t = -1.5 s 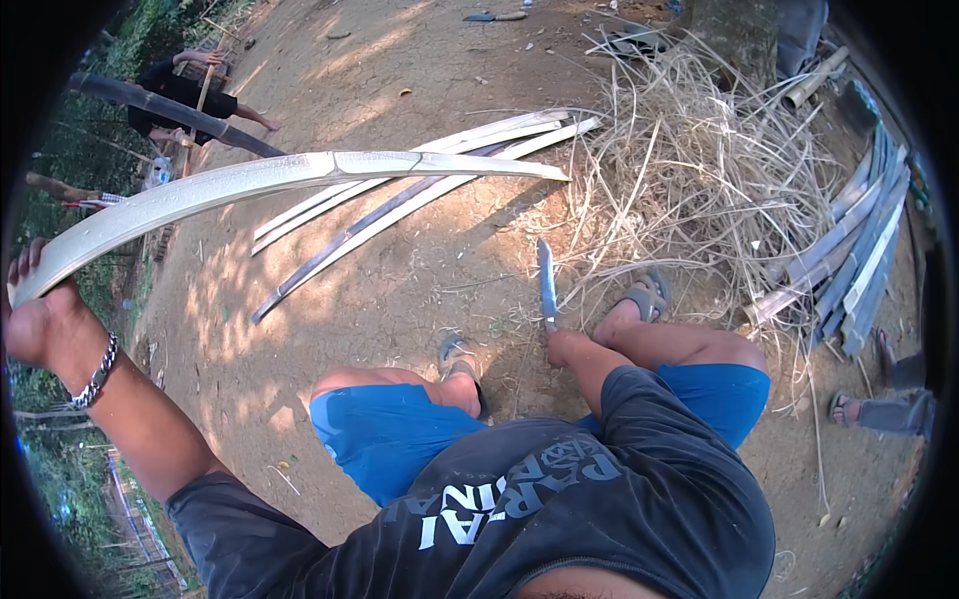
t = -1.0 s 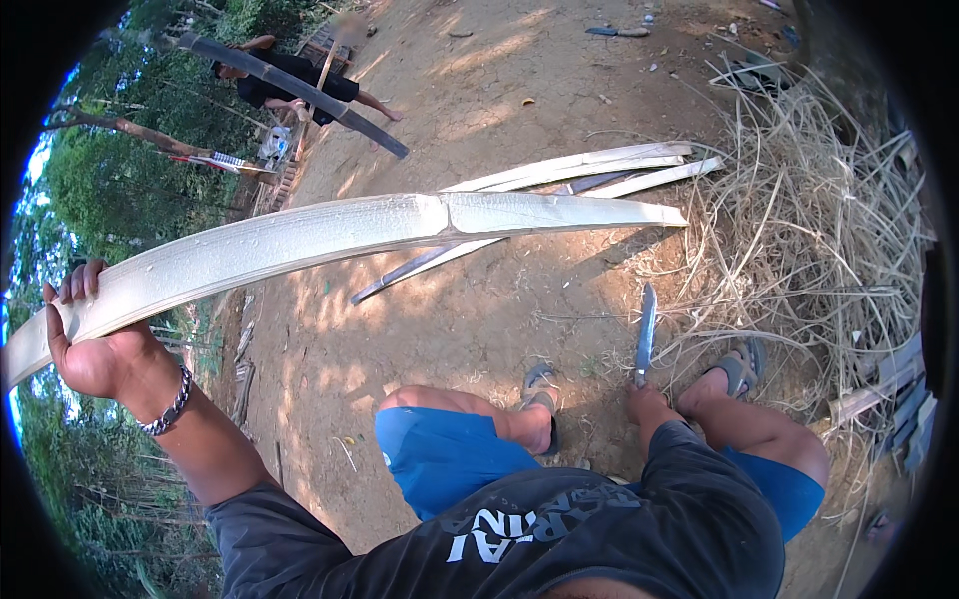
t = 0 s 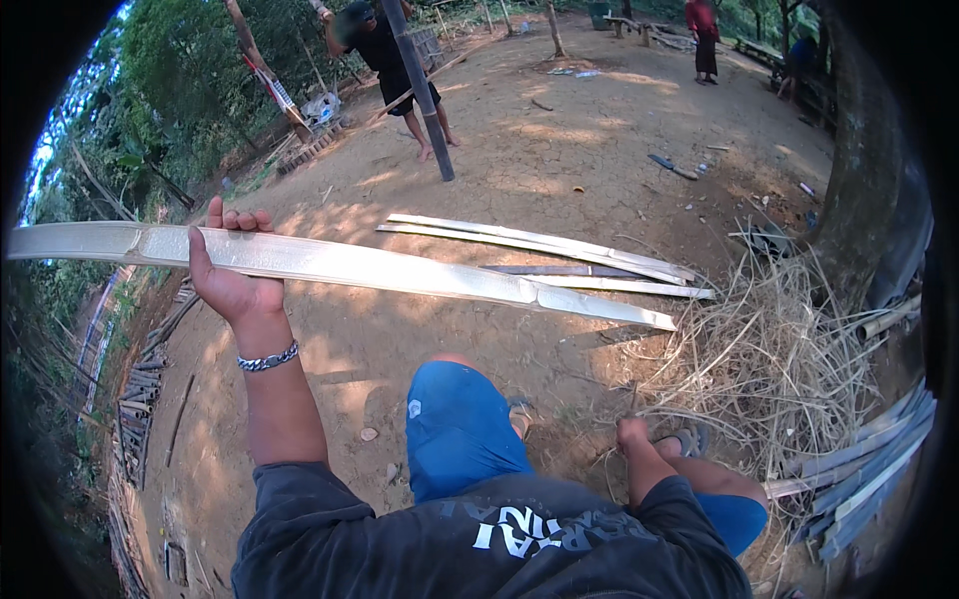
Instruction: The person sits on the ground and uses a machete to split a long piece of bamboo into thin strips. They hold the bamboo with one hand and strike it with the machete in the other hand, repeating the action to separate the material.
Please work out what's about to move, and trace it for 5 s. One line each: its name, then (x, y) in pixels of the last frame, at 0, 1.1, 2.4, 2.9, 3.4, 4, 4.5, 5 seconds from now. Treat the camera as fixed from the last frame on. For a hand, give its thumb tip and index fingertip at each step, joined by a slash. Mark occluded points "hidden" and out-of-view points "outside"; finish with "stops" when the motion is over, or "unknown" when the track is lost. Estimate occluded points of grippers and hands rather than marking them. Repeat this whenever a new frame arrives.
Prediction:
long split bamboo slat: (322, 261) (346, 284) (416, 287) (376, 333) (386, 349) (432, 369) (400, 382) (330, 391)
machete: (632, 407) (704, 333) (688, 363) (626, 341) (573, 334) (543, 322) (471, 335) (585, 323)
left hand: (194, 229)/(223, 200) (272, 268)/(287, 256) (218, 289)/(231, 269) (225, 350)/(237, 326) (212, 421)/(231, 352) (225, 493)/(226, 398) (230, 491)/(225, 403) (238, 463)/(236, 392)
right hand: (623, 425)/(624, 430) (665, 395)/(681, 380) (651, 403)/(661, 404) (602, 407)/(614, 405) (572, 420)/(586, 409) (553, 415)/(564, 407) (538, 418)/(548, 405) (579, 394)/(588, 386)

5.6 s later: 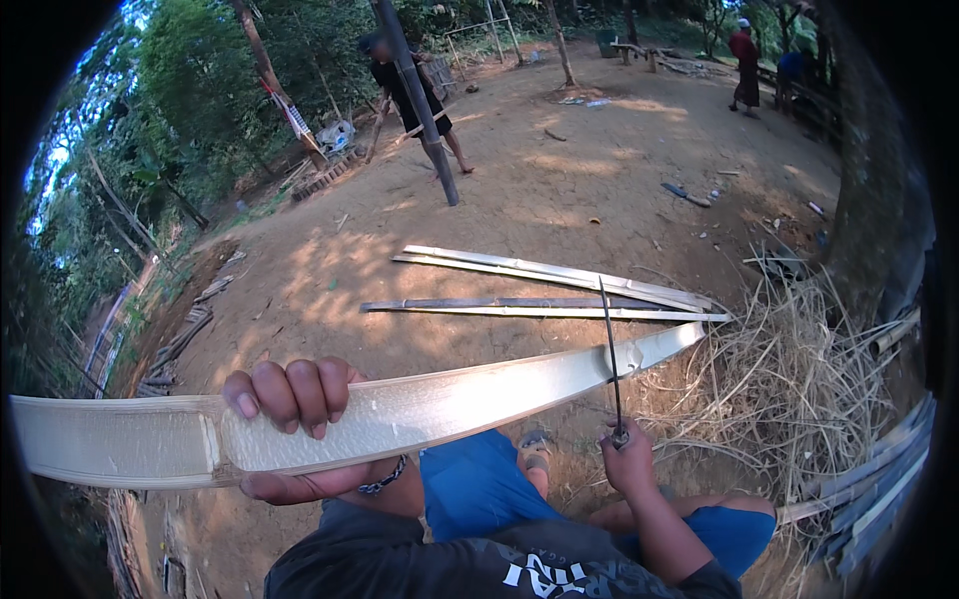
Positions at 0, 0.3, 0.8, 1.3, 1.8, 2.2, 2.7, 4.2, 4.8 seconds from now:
long split bamboo slat: (375, 418) (376, 403) (377, 399) (377, 391) (376, 384) (378, 383) (426, 378) hidden (376, 378)
left hand: (256, 495)/(251, 412) (249, 476)/(245, 392) (249, 473)/(247, 386) (246, 461)/(243, 373) (243, 448)/(247, 366) (246, 447)/(249, 367) (250, 445)/(248, 358) unknown
right hand: (604, 436)/(613, 424) (603, 441)/(612, 430) (603, 443)/(612, 430) (600, 444)/(615, 429) (599, 447)/(607, 440) (599, 445)/(608, 439) (594, 446)/(608, 434) (591, 451)/(603, 439) (589, 452)/(600, 441)

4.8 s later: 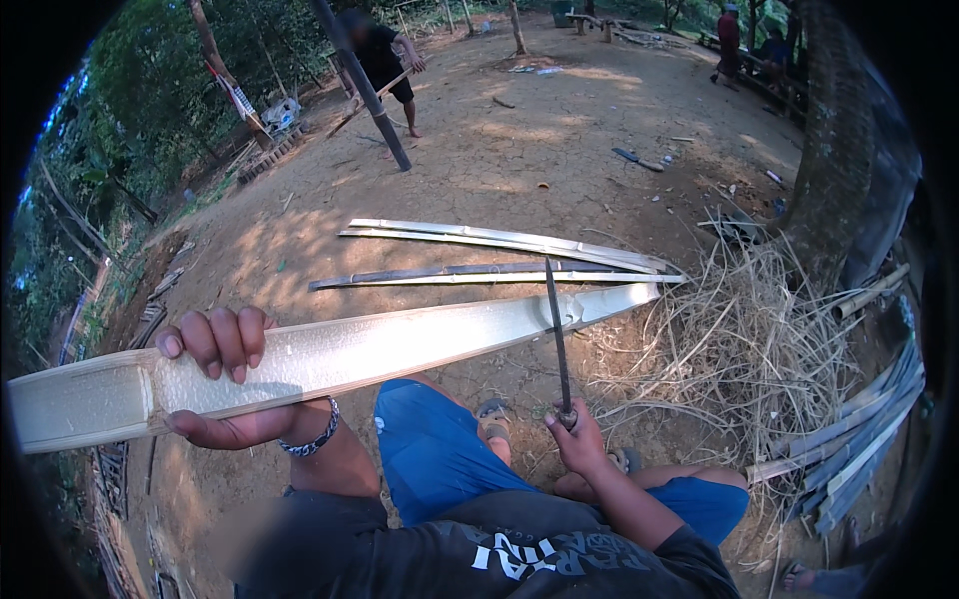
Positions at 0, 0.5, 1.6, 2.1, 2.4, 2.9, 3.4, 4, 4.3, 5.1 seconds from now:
long split bamboo slat: (307, 361) hidden (310, 359) (307, 353) (304, 351) (305, 365) (345, 344) (386, 352) (398, 350) (386, 353)
machete: (559, 341) (561, 341) (555, 342) (557, 341) (560, 340) (561, 344) (564, 341) (550, 326) (563, 315) (596, 314)
right hand: (548, 420)/(559, 408) (548, 420)/(559, 407) (546, 421)/(557, 407) (547, 421)/(558, 407) (549, 420)/(560, 407) (550, 426)/(559, 419) (553, 424)/(566, 423) (560, 414)/(570, 407) (573, 397)/(582, 392) (607, 379)/(612, 376)

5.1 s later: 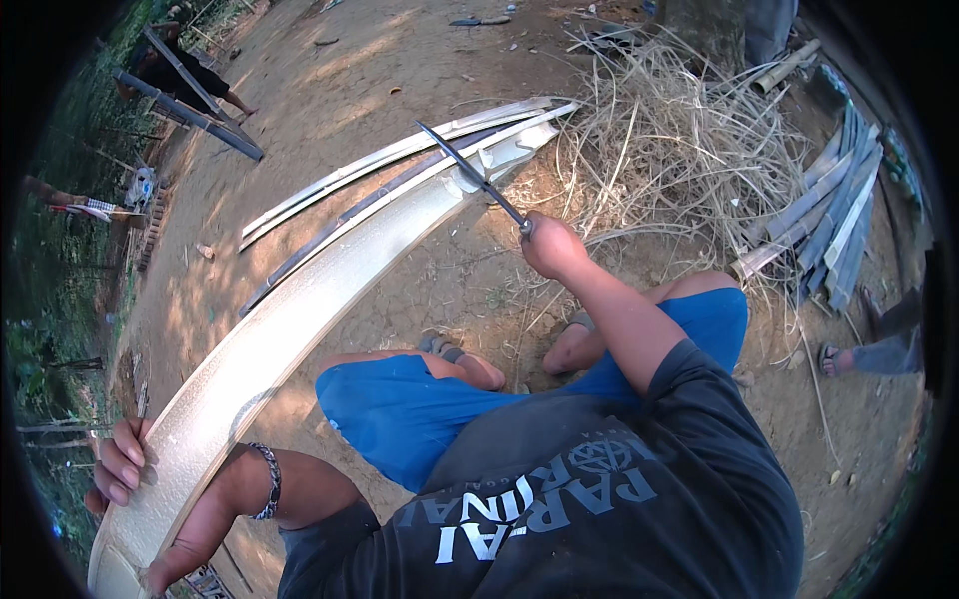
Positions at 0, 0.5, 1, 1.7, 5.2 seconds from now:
long split bamboo slat: (247, 367) (236, 440) (158, 404) (163, 406) (293, 167)
machete: (479, 180) (473, 194) (387, 238) (472, 207) (551, 204)
left hand: (174, 589)/(108, 491) (269, 425)/(229, 348) (106, 519)/(82, 437) (102, 559)/(66, 452) unknown
right hand: (527, 238)/(532, 232) (524, 249)/(529, 240) (464, 322)/(471, 298) (520, 260)/(523, 249) (564, 240)/(569, 241)

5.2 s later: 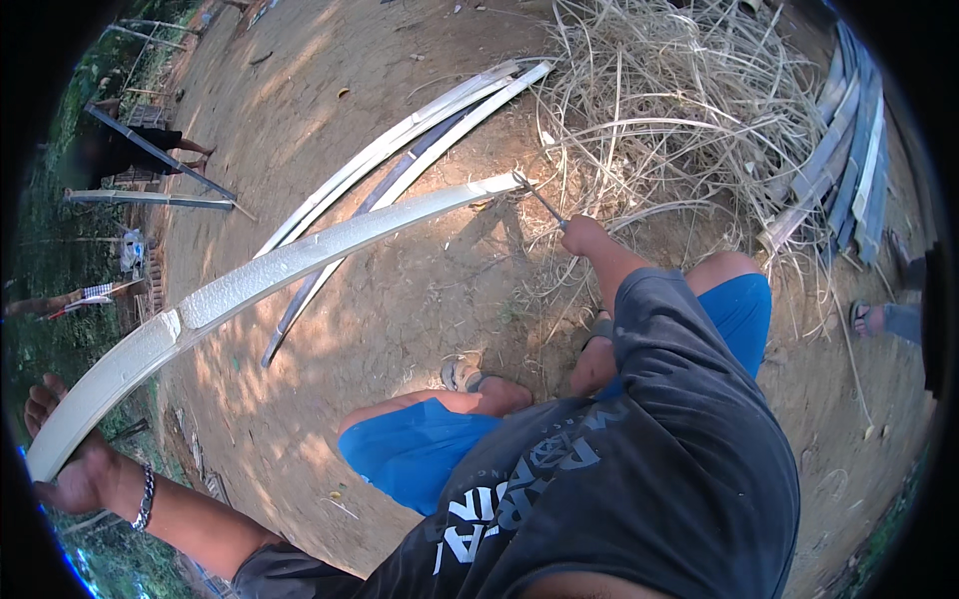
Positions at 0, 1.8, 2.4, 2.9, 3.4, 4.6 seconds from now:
long split bamboo slat: (240, 288) (178, 438) (162, 454) (230, 502) (269, 524) (181, 502)
machete: (544, 201) (561, 204) (493, 236) (232, 411) (341, 368) (316, 333)
right hand: (566, 241)/(572, 238) (553, 255)/(558, 258) (529, 329)/(536, 312) (409, 436)/(401, 414) (459, 405)/(452, 388) (442, 392)/(440, 370)

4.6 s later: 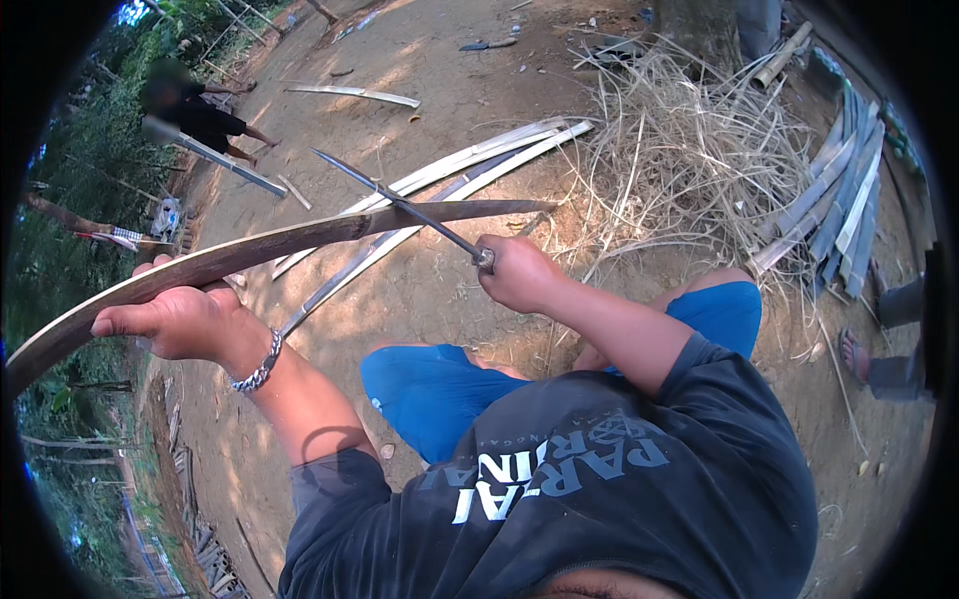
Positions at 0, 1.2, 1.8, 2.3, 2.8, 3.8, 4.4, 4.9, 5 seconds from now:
long split bamboo slat: (247, 252) (279, 174) (282, 227) (285, 244) (294, 231) (304, 274) (262, 262) (249, 283) (270, 313)
machete: (408, 207) (504, 198) (506, 209) (508, 212) (487, 206) (533, 230) (591, 208) (556, 166) (528, 186)
left hand: (97, 337)/(138, 279) (41, 221)/(85, 199) unknown
right hand: (484, 275)/(485, 263) (536, 251)/(544, 238) (539, 256)/(538, 249) (543, 256)/(540, 251) (530, 243)/(527, 238) (579, 259)/(577, 255) (582, 238)/(586, 238) (571, 248)/(579, 240) (559, 275)/(569, 260)

